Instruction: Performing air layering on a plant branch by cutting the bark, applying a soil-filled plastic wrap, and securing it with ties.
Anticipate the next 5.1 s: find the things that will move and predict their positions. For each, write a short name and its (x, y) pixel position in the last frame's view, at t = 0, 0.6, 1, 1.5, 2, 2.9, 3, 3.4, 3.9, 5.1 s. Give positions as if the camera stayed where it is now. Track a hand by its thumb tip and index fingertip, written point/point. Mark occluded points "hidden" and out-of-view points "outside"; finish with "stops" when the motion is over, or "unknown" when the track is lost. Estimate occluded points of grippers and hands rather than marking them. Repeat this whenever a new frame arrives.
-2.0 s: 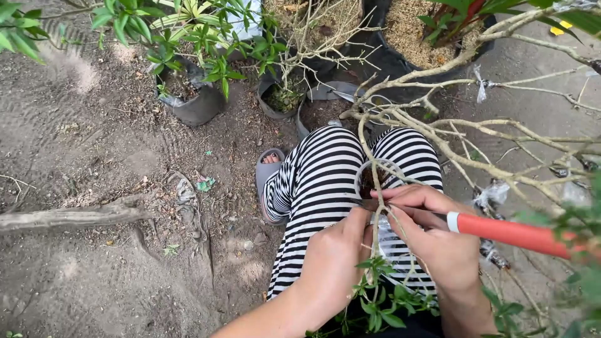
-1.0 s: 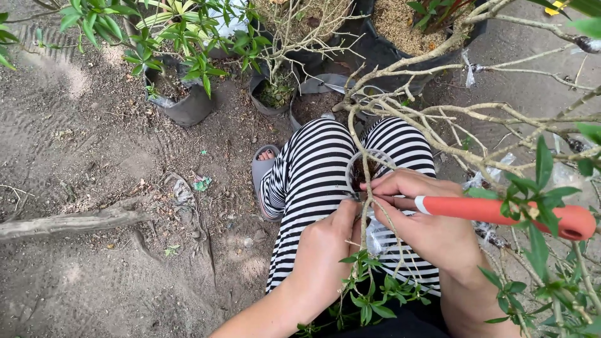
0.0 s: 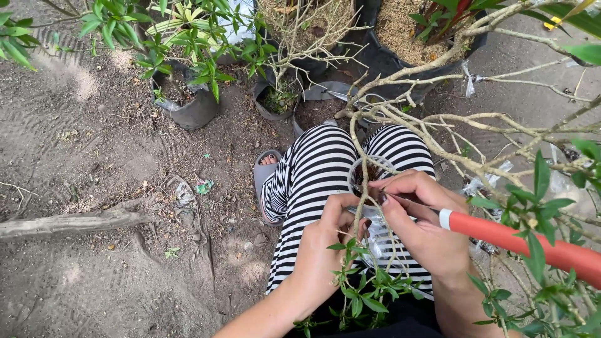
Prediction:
knife with red-orange handle: (479, 228) (425, 258) (380, 289) (441, 255) (443, 260) (445, 245) (447, 248) (448, 245) (446, 251) (438, 271)
thin leafy shrub branch: (362, 202) (332, 184) (325, 191) (328, 200) (328, 205) (329, 203) (330, 203) (331, 202) (332, 202) (341, 198)
left hand: (368, 227)/(359, 204) (330, 203)/(334, 178) (319, 200)/(320, 183) (323, 201)/(329, 184) (322, 203)/(327, 176) (332, 207)/(330, 197) (332, 206)/(330, 197) (337, 205)/(335, 197) (333, 204)/(334, 198) (345, 213)/(346, 202)
right hand: (387, 205)/(386, 196) (361, 201)/(358, 174) (347, 221)/(332, 189) (376, 212)/(358, 174) (378, 226)/(358, 199) (369, 209)/(368, 193) (364, 215)/(363, 197) (371, 216)/(368, 203) (363, 217)/(365, 201) (364, 229)/(363, 215)

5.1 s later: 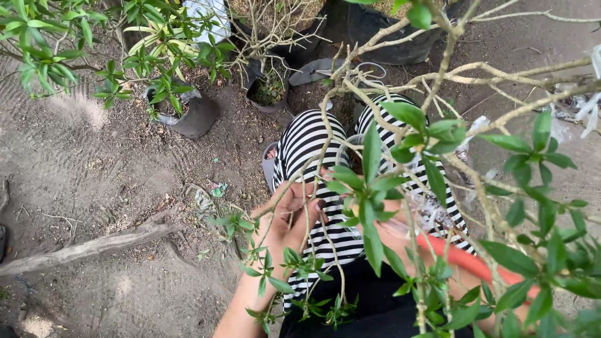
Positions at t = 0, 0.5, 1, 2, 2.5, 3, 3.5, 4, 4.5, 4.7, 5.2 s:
knife with red-orange handle: (437, 247) (427, 242) (423, 256) (451, 258) (453, 267) (422, 275) (403, 277) (410, 261) (434, 243) (424, 228) (437, 307)
thin leafy shrub branch: (315, 191) (315, 189) (313, 198) (311, 205) (312, 207) (308, 206) (307, 205) (304, 202) (300, 203) stops
left hand: (321, 205)/(321, 194) (318, 207)/(312, 188) (307, 208)/(302, 181) (306, 206)/(311, 214) (310, 214)/(316, 194) (302, 210)/(309, 189) (299, 205)/(305, 177) (299, 205)/(305, 179) (295, 211)/(302, 182) (296, 212)/(301, 184) (293, 197)/(300, 177)
right hand: (354, 215)/(351, 202) (350, 209)/(343, 194) (344, 210)/(327, 201) (341, 206)/(333, 190) (339, 207)/(332, 192) (339, 223)/(333, 204) (339, 227)/(330, 206) (337, 222)/(325, 198) (334, 209)/(325, 193) (341, 192)/(330, 175) (356, 227)/(340, 195)

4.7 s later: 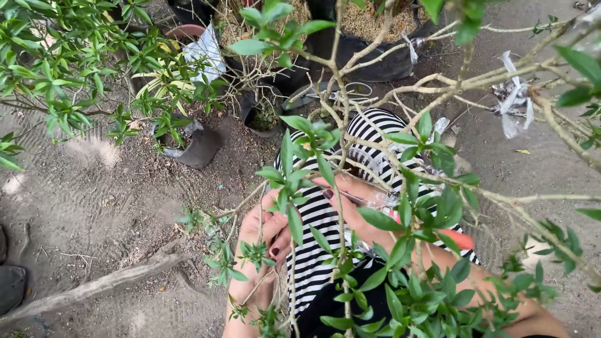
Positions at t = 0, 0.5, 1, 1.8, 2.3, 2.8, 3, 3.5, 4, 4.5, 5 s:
knife with red-orange handle: (404, 221) (430, 299) (398, 235) stops
thin leafy shrub branch: (289, 207) (289, 203) (286, 199) (298, 200) (297, 199) (292, 196) (293, 194) (298, 197) (298, 201) stops
left hand: (286, 214)/(290, 189) (283, 201)/(289, 182) (282, 200)/(284, 186) (294, 206)/(293, 203) (291, 205)/(292, 205) (294, 211)/(289, 185) (290, 212)/(292, 189) (299, 215)/(286, 199) (296, 216)/(280, 183) (289, 204)/(285, 192) (292, 205)/(293, 190)
right hand: (328, 194)/(316, 178) (348, 228)/(333, 200) (425, 238)/(428, 208) (300, 184)/(296, 190) (303, 180)/(304, 187) (295, 214)/(279, 188) (314, 173)/(303, 180) (304, 179)/(300, 184) (305, 191)/(300, 188) (305, 224)/(302, 223) (323, 191)/(313, 186)

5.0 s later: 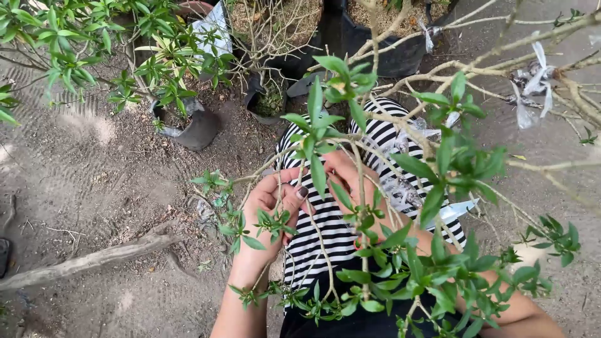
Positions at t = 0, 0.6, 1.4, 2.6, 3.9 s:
thin leafy shrub branch: (300, 184) (295, 171) (295, 165) (300, 162) (289, 166)
left hand: (299, 188)/(300, 174) (293, 177)/(298, 163) (287, 175)/(301, 160) (300, 166)/(306, 156) (287, 177)/(292, 162)
right hand: (330, 177)/(320, 171) (378, 168)/(374, 151) (307, 201)/(302, 190) (349, 146)/(351, 145) (355, 171)/(345, 157)

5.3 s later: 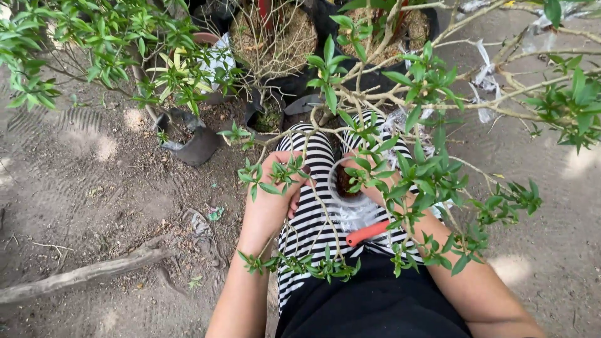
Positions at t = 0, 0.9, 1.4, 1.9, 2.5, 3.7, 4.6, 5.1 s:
right hand: (359, 176)/(355, 169) (373, 174)/(352, 143) (359, 183)/(345, 165) (363, 172)/(369, 180) (363, 177)/(370, 187) (347, 182)/(352, 182) (356, 179)/(356, 176) (351, 194)/(347, 188)

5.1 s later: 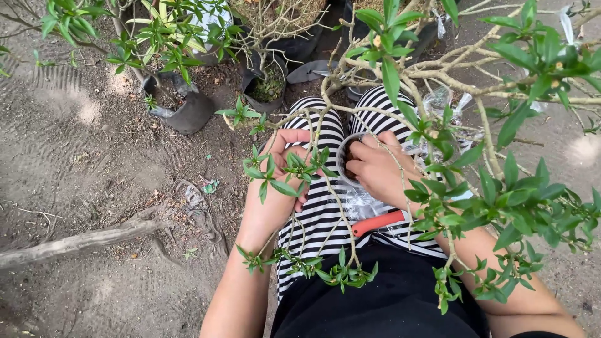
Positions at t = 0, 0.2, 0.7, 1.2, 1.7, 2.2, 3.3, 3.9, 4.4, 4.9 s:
thin leafy shrub branch: (315, 152) (315, 152) (316, 152) (315, 153) (315, 153) (314, 152) (316, 147) (321, 144) (346, 139) (370, 158)
clump of brown coco peat: hidden hidden hidden hidden (362, 161) (371, 158) (374, 156) (340, 137) (344, 158) hidden
left hand: (313, 158)/(308, 141) (313, 158)/(308, 141) (312, 154)/(310, 141) (312, 156)/(310, 141) (314, 161)/(310, 143) (311, 161)/(309, 143) (314, 152)/(309, 135) (323, 160)/(310, 125) (355, 160)/(338, 125) (374, 166)/(346, 136)
right hand: (357, 176)/(353, 170) (350, 169)/(351, 168) (352, 168)/(344, 164) (358, 159)/(355, 155) (367, 159)/(365, 154) (380, 157)/(380, 150) (392, 165)/(382, 136) (363, 139)/(347, 128) (365, 149)/(356, 138) (362, 140)/(363, 135)

